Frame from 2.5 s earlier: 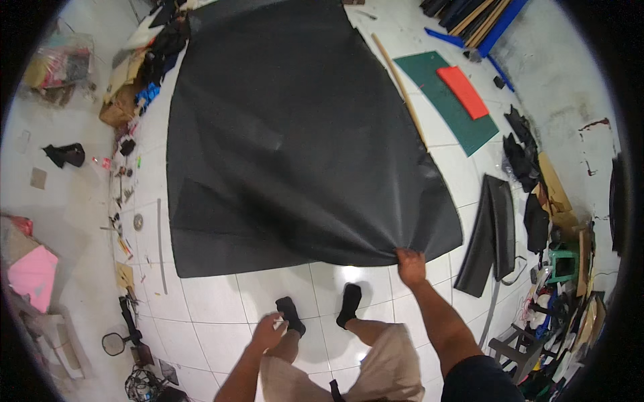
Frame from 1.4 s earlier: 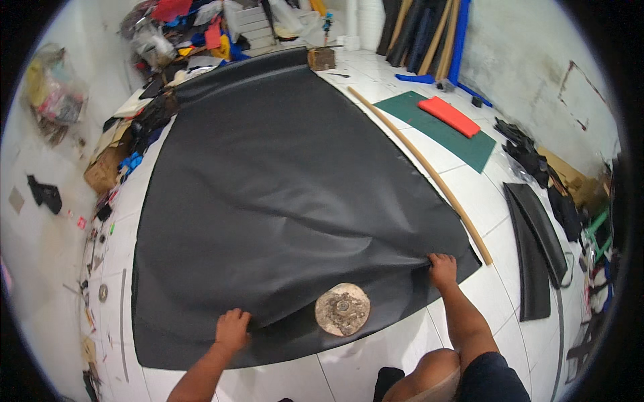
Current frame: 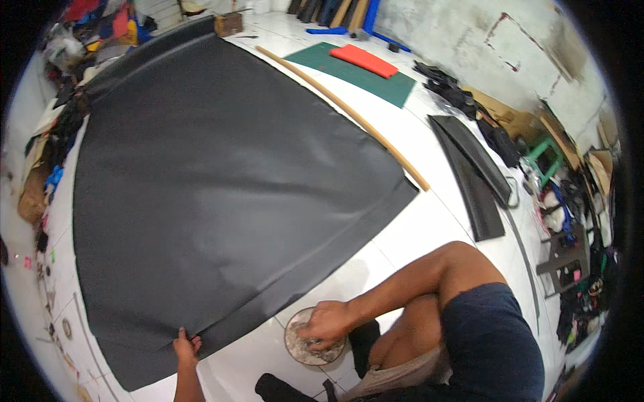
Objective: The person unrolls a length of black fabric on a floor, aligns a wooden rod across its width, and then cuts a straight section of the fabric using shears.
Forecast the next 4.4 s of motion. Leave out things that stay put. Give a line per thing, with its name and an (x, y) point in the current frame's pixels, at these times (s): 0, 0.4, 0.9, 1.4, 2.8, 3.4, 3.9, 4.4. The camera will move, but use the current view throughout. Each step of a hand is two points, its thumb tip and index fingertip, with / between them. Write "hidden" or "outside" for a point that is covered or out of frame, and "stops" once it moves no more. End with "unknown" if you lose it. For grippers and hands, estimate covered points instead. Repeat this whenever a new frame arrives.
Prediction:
large black vinyl fabric sheet: (211, 171) (228, 167) (252, 165) (257, 162) (260, 170) (258, 170) (256, 165) (255, 165)
left hand: (183, 326)/(191, 331) (179, 329)/(178, 337) (178, 348)/(181, 351) (186, 351)/(187, 355) (182, 357)/(187, 359) (181, 353)/(184, 362) (182, 352)/(187, 359) (184, 351)/(187, 353)
right hand: (315, 346)/(311, 330) (335, 222)/(345, 227) (397, 186)/(400, 199) (415, 195)/(421, 196) (418, 198)/(422, 202) (414, 197)/(422, 202) (401, 191)/(408, 184) (387, 191)/(397, 182)

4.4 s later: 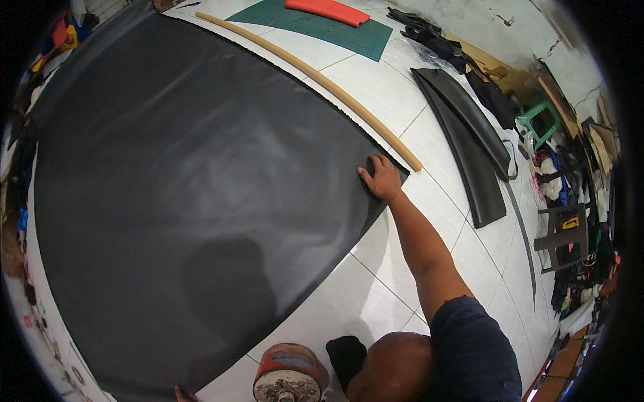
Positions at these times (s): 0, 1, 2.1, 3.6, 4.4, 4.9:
large black vinyl fabric sheet: (181, 171) (179, 176) (160, 228) (142, 219) (124, 171) (166, 193)
left hand: (175, 385)/(179, 384) (177, 388)/(177, 386) (184, 381)/(189, 387) (188, 384)/(172, 378) (218, 376)/(203, 365) (216, 376)/(200, 364)
right hand: (361, 170)/(373, 156) (347, 175)/(353, 156) (313, 292)/(299, 268) (329, 277)/(310, 260) (316, 289)/(305, 274) (303, 391)/(286, 375)

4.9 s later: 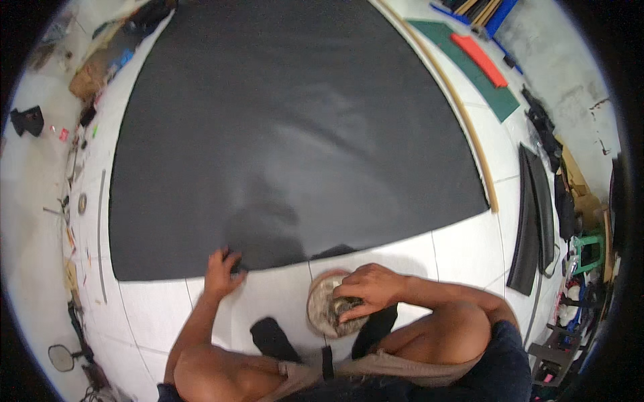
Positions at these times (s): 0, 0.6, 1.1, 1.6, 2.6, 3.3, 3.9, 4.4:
rusty red tin can: (336, 303) (346, 266) (346, 226) (348, 220) stops
left hand: (242, 275)/(236, 256) (237, 274)/(233, 246) (232, 286)/(227, 259) (305, 281)/(292, 268) (559, 275)/(519, 267) (539, 14)/(527, 16) (510, 64)/(502, 72) outside
right hand: (346, 314)/(340, 292) (346, 273)/(357, 263) (339, 231)/(349, 222) (356, 256)/(368, 237) (561, 323)/(554, 330) (583, 223)/(580, 230) (542, 58)/(543, 61) outside

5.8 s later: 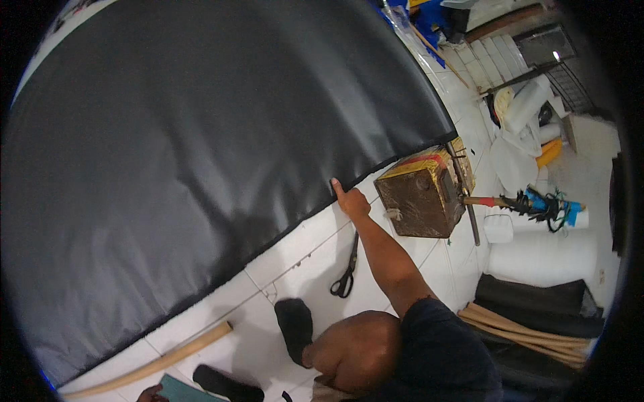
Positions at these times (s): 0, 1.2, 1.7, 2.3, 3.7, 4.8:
large black vinyl fabric sheet: (186, 141) (140, 175) (125, 201) (128, 193) (46, 235) (46, 235)
long light brown rod: (146, 370) (146, 370) (146, 370) (146, 370) (107, 322) (161, 86)
left hand: outside/(159, 387) (90, 342)/(83, 332) (132, 331)/(112, 327) (138, 331)/(115, 327) (99, 341)/(99, 347) (111, 322)/(95, 324)
right hand: (333, 181)/(350, 193) (343, 165)/(347, 172) (324, 195)/(332, 202) (332, 189)/(338, 197) (172, 336)/(149, 307) (235, 183)/(243, 173)

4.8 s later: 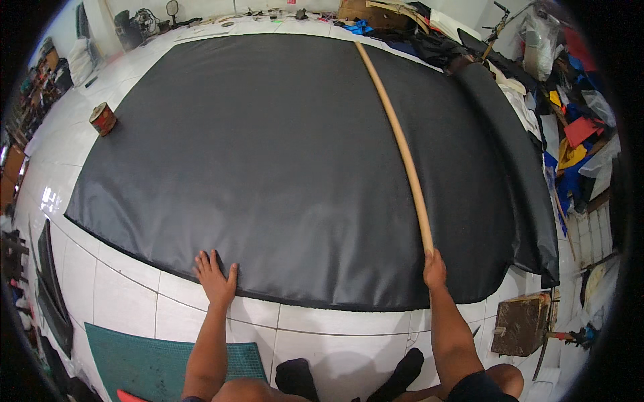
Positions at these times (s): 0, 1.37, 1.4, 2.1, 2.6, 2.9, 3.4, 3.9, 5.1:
large black vinyl fabric sheet: (297, 156) (297, 156) (297, 156) (297, 156) (297, 156) (297, 156) (297, 156) (297, 156) (477, 230)
long light brown rod: (404, 151) (230, 209) (235, 198) (244, 123) (442, 174) (445, 187) (236, 298) (174, 315) (191, 324)
black-handled shears: (483, 341) (483, 341) (483, 341) (483, 341) (483, 341) (483, 341) (483, 341) (483, 341) (435, 348)
left hand: (234, 266)/(210, 251) (213, 252)/(189, 243) (217, 249)/(192, 239) (222, 255)/(197, 243) (209, 264)/(191, 251) (228, 297)/(208, 280) (238, 310)/(235, 312) (165, 301)/(149, 307) (391, 311)/(395, 305)
right hand: (430, 251)/(432, 248) (351, 255)/(349, 236) (354, 247)/(352, 229) (309, 163)/(313, 153) (460, 262)/(463, 259) (452, 266)/(454, 261) (358, 338)/(354, 318) (438, 301)/(436, 298) (413, 366)/(412, 369)

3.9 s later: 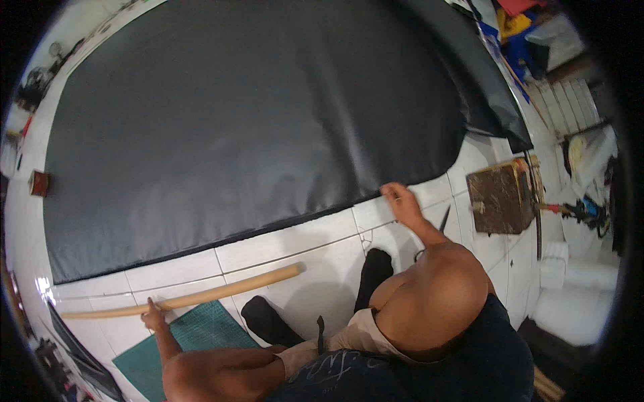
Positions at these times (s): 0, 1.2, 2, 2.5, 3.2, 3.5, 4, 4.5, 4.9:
large black vinyl fabric sheet: (257, 111) (288, 115) (297, 115) (294, 117) (285, 109) (284, 80) (287, 101) (290, 98) (293, 94)
black-handled shears: (441, 227) (390, 255) (360, 245) (358, 242) (350, 226) (349, 216) (347, 191) (342, 158) (332, 119)
left hand: (150, 296)/(143, 309) (336, 217)/(338, 210) (341, 214)/(340, 209) (341, 215)/(341, 212) (334, 229)/(337, 213) (339, 238)/(337, 210) (335, 240)/(336, 212) stops
right hand: (384, 192)/(383, 189) (387, 270)/(390, 273) (353, 262)/(360, 270) (351, 261)/(356, 271) (344, 247)/(351, 256) (344, 239)/(351, 248) (339, 214)/(343, 225) (330, 179)/(337, 193) (320, 137)/(325, 157)

